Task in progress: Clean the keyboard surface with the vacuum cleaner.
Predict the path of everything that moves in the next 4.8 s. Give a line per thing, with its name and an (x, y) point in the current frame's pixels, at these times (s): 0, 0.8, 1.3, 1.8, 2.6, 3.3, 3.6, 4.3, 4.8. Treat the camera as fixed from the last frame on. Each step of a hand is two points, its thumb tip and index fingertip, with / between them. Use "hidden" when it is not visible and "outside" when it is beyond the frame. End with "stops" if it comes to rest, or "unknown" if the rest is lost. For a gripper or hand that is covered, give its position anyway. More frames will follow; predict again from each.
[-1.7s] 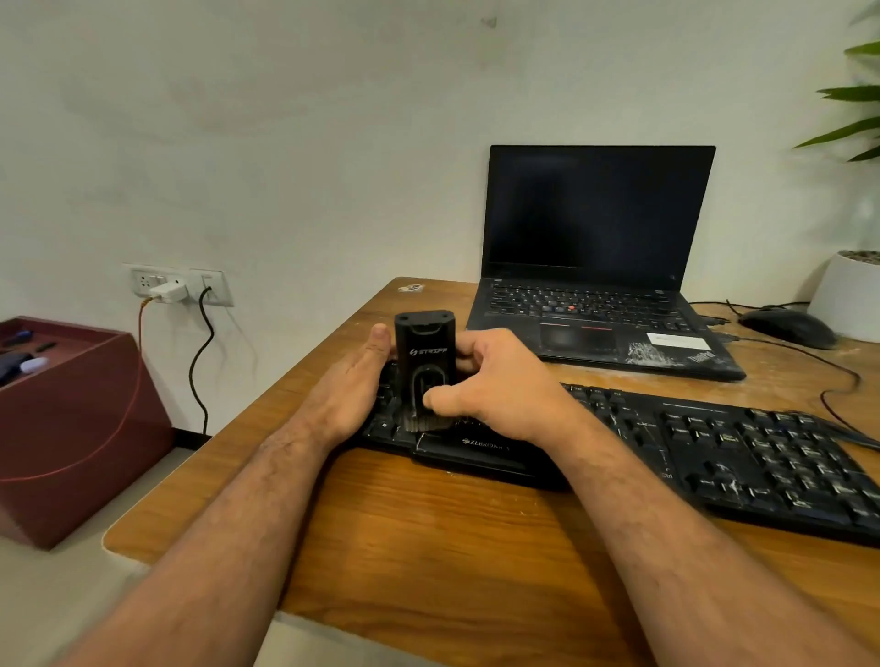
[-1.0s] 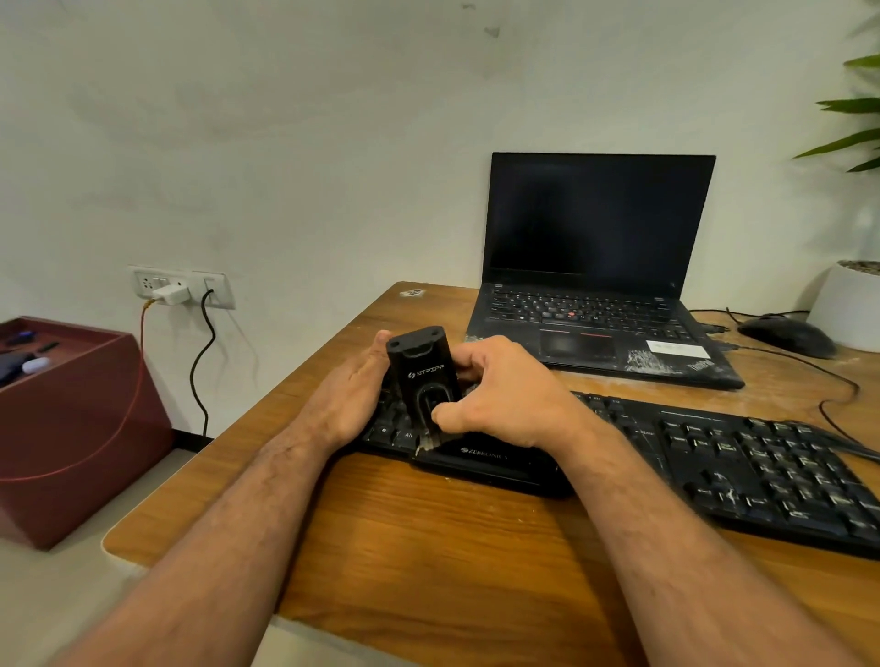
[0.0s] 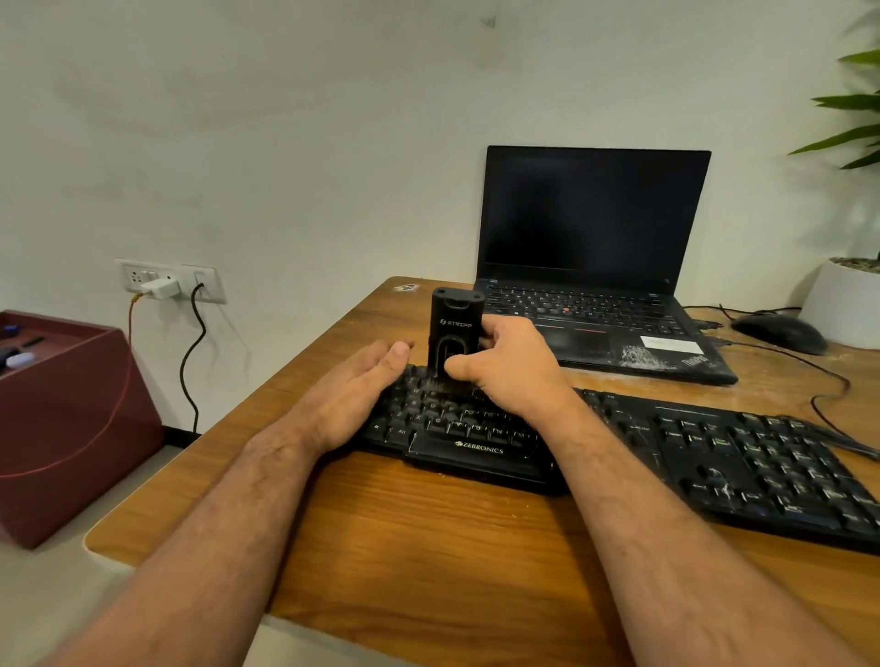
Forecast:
black handheld keyboard cleaner with brush: (455, 337) (469, 332) (477, 334) (449, 349) (437, 367) (416, 390) (441, 361) (452, 347) (473, 333)
left hand: (412, 336)/(421, 352) (412, 403)/(420, 346) (410, 403)/(419, 347) (404, 369)/(417, 350) (401, 368)/(420, 356) (407, 364)/(420, 373) (404, 365)/(419, 355) (404, 387)/(419, 349) (410, 390)/(420, 348)
right hand: (446, 368)/(444, 336) (461, 359)/(465, 335) (465, 360)/(471, 336) (444, 378)/(436, 344) (439, 400)/(420, 362) (432, 425)/(403, 394) (443, 392)/(428, 356) (450, 375)/(446, 346) (468, 361)/(470, 339)

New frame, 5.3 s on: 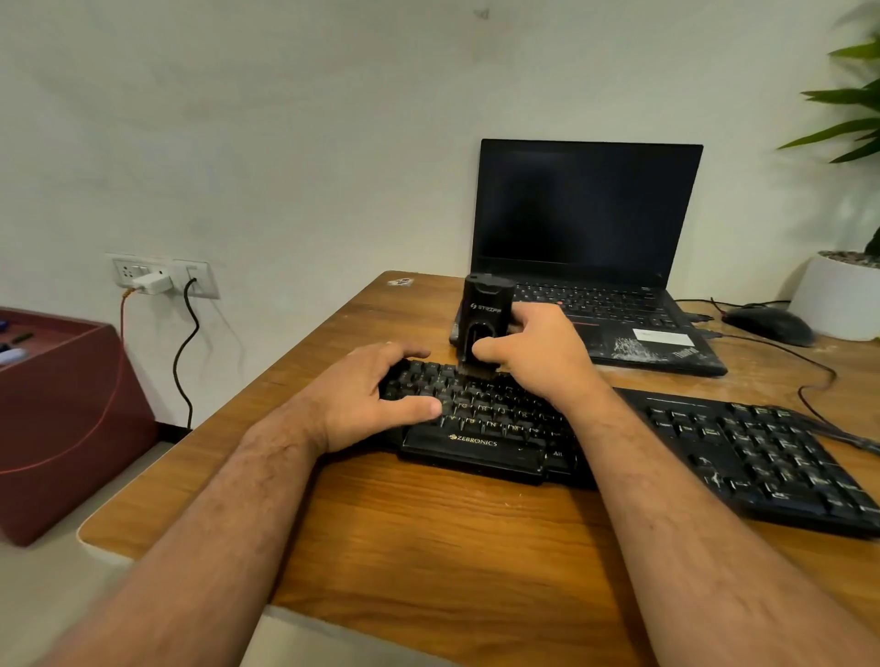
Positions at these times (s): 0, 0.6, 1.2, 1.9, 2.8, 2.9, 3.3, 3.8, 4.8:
black handheld keyboard cleaner with brush: (484, 323) (480, 330) (499, 335) (530, 322) (452, 349) (444, 353) (437, 363) (460, 359) (460, 344)
left hand: (442, 402)/(434, 352) (448, 445)/(438, 347) (448, 459)/(438, 345) (448, 456)/(441, 343) (453, 448)/(445, 348) (453, 452)/(448, 352) (452, 450)/(451, 356) (449, 453)/(429, 340) (445, 456)/(431, 335)
right hand: (476, 348)/(481, 330) (473, 353)/(478, 330) (496, 363)/(493, 332) (518, 351)/(522, 329) (448, 381)/(440, 351) (443, 384)/(434, 354) (444, 397)/(425, 363) (459, 391)/(445, 358) (454, 373)/(447, 342)

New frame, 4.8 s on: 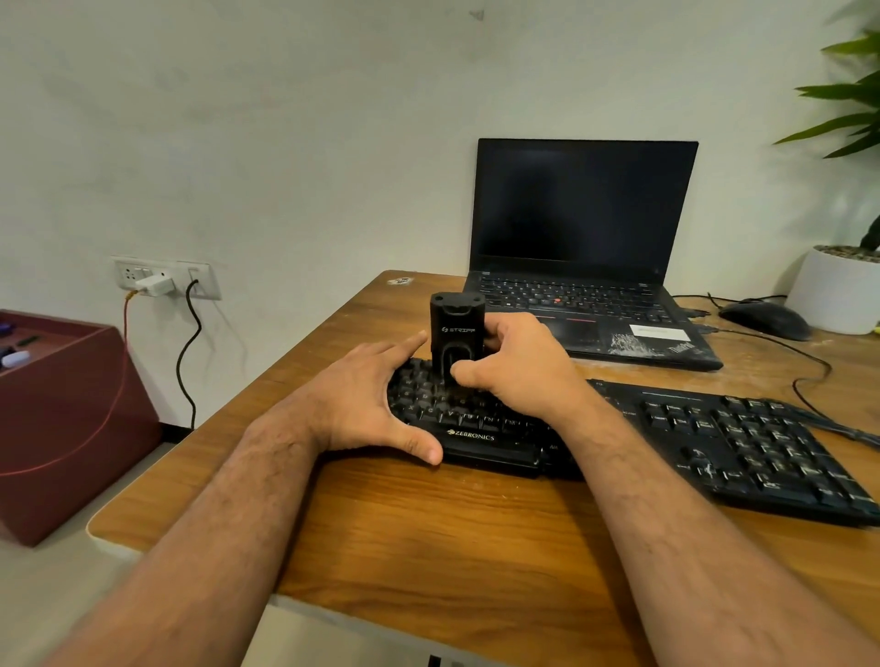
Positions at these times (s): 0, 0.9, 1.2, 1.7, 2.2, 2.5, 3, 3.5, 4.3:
black handheld keyboard cleaner with brush: (458, 341) (478, 329) (505, 323) (538, 323) (548, 325) (550, 327) (503, 332) (460, 350) (471, 343)
left hand: (443, 450)/(430, 333) (465, 452)/(443, 327) (466, 449)/(444, 330) (473, 451)/(457, 327) (475, 456)/(458, 329) (475, 455)/(458, 330) (473, 462)/(452, 316) (473, 467)/(464, 344) (471, 460)/(461, 332)
right hand: (452, 370)/(445, 338) (469, 353)/(471, 327) (501, 350)/(499, 324) (529, 351)/(529, 329) (537, 353)/(540, 330) (538, 353)/(540, 330) (496, 360)/(493, 330) (460, 379)/(450, 350) (468, 377)/(457, 340)

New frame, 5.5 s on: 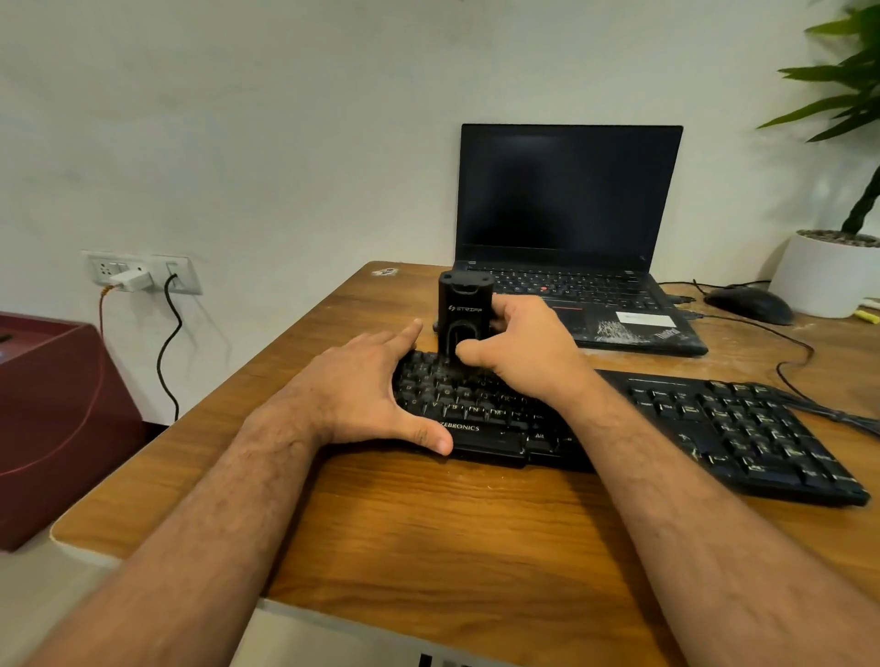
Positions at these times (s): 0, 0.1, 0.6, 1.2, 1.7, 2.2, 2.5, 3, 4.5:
black handheld keyboard cleaner with brush: (465, 319) (470, 322) (465, 337) (460, 348) (504, 356) (465, 339) (463, 327) (462, 339) (527, 317)
left hand: (454, 442)/(422, 315) (453, 441)/(422, 315) (452, 445)/(429, 320) (453, 443)/(437, 329) (451, 446)/(423, 317) (454, 444)/(432, 322) stops
right hand: (458, 351)/(453, 319) (462, 353)/(456, 323) (463, 370)/(450, 338) (461, 383)/(441, 349) (516, 392)/(494, 367) (463, 378)/(446, 343) (459, 363)/(449, 330) (458, 372)/(447, 340) (517, 345)/(520, 327)

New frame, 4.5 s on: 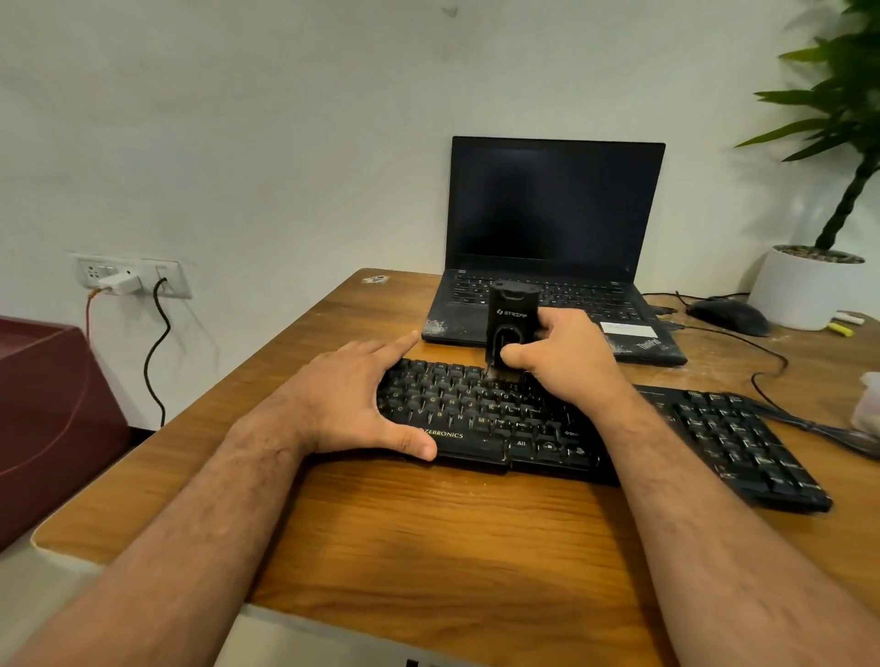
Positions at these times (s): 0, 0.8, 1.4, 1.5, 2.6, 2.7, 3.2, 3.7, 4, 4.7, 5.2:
black handheld keyboard cleaner with brush: (512, 327) (533, 329) (507, 327) (505, 323) (432, 353) (426, 361) (429, 356) (438, 350) (442, 346) (427, 351) (461, 353)
left hand: (437, 450)/(419, 328) (450, 444)/(435, 333) (449, 447)/(435, 332) (448, 449)/(435, 332) (450, 448)/(430, 356) (450, 447)/(433, 355) (450, 446)/(435, 352) (449, 449)/(429, 351) (448, 448)/(428, 342) (448, 447)/(431, 349) (446, 449)/(428, 326)
right hand: (502, 354)/(505, 337) (526, 356)/(527, 337) (495, 354)/(498, 330) (492, 347)/(497, 324) (434, 380)/(425, 348) (434, 389)/(418, 341) (436, 386)/(420, 340) (437, 381)/(426, 340) (437, 375)/(432, 338) (422, 379)/(417, 354) (460, 384)/(448, 350)

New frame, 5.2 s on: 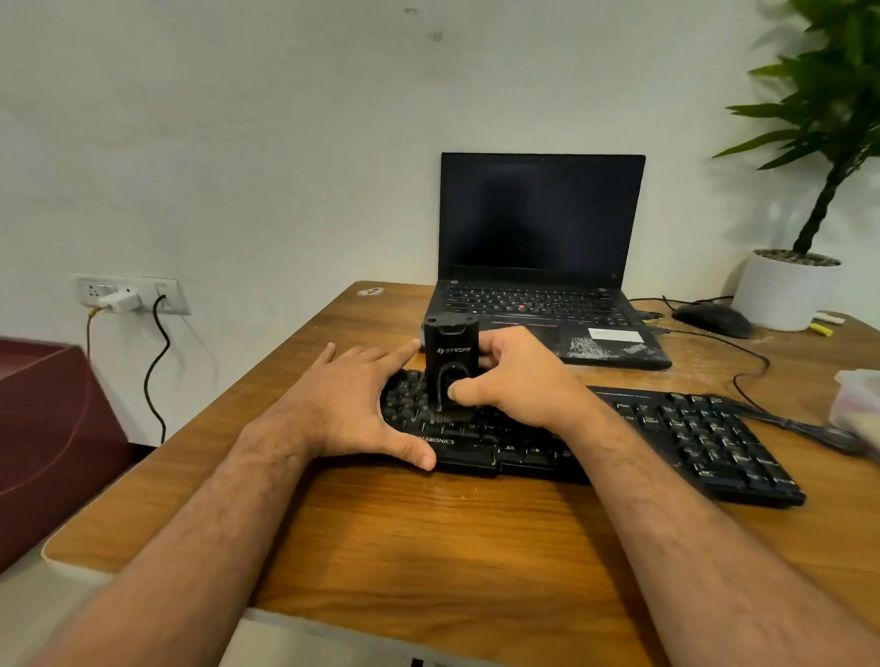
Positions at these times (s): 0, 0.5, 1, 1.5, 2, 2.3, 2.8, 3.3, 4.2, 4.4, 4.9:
black handheld keyboard cleaner with brush: (451, 363) (471, 367) (474, 371) (475, 345) (477, 334) (489, 332) (516, 328) (539, 332) (554, 331) (543, 336) (510, 347)
left hand: (437, 455)/(420, 337) (454, 464)/(460, 349) (454, 469)/(452, 348) (454, 470)/(447, 338) (463, 469)/(452, 334) (466, 470)/(451, 327) (471, 470)/(450, 334) (470, 471)/(449, 338) stops
right hand: (450, 393)/(438, 360) (471, 398)/(457, 366) (475, 400)/(461, 368) (472, 373)/(464, 343) (472, 356)/(473, 336) (487, 357)/(485, 336) (507, 354)/(510, 333) (528, 355)/(535, 337) (542, 361)/(543, 335) (533, 360)/(534, 335) (505, 373)/(502, 342)

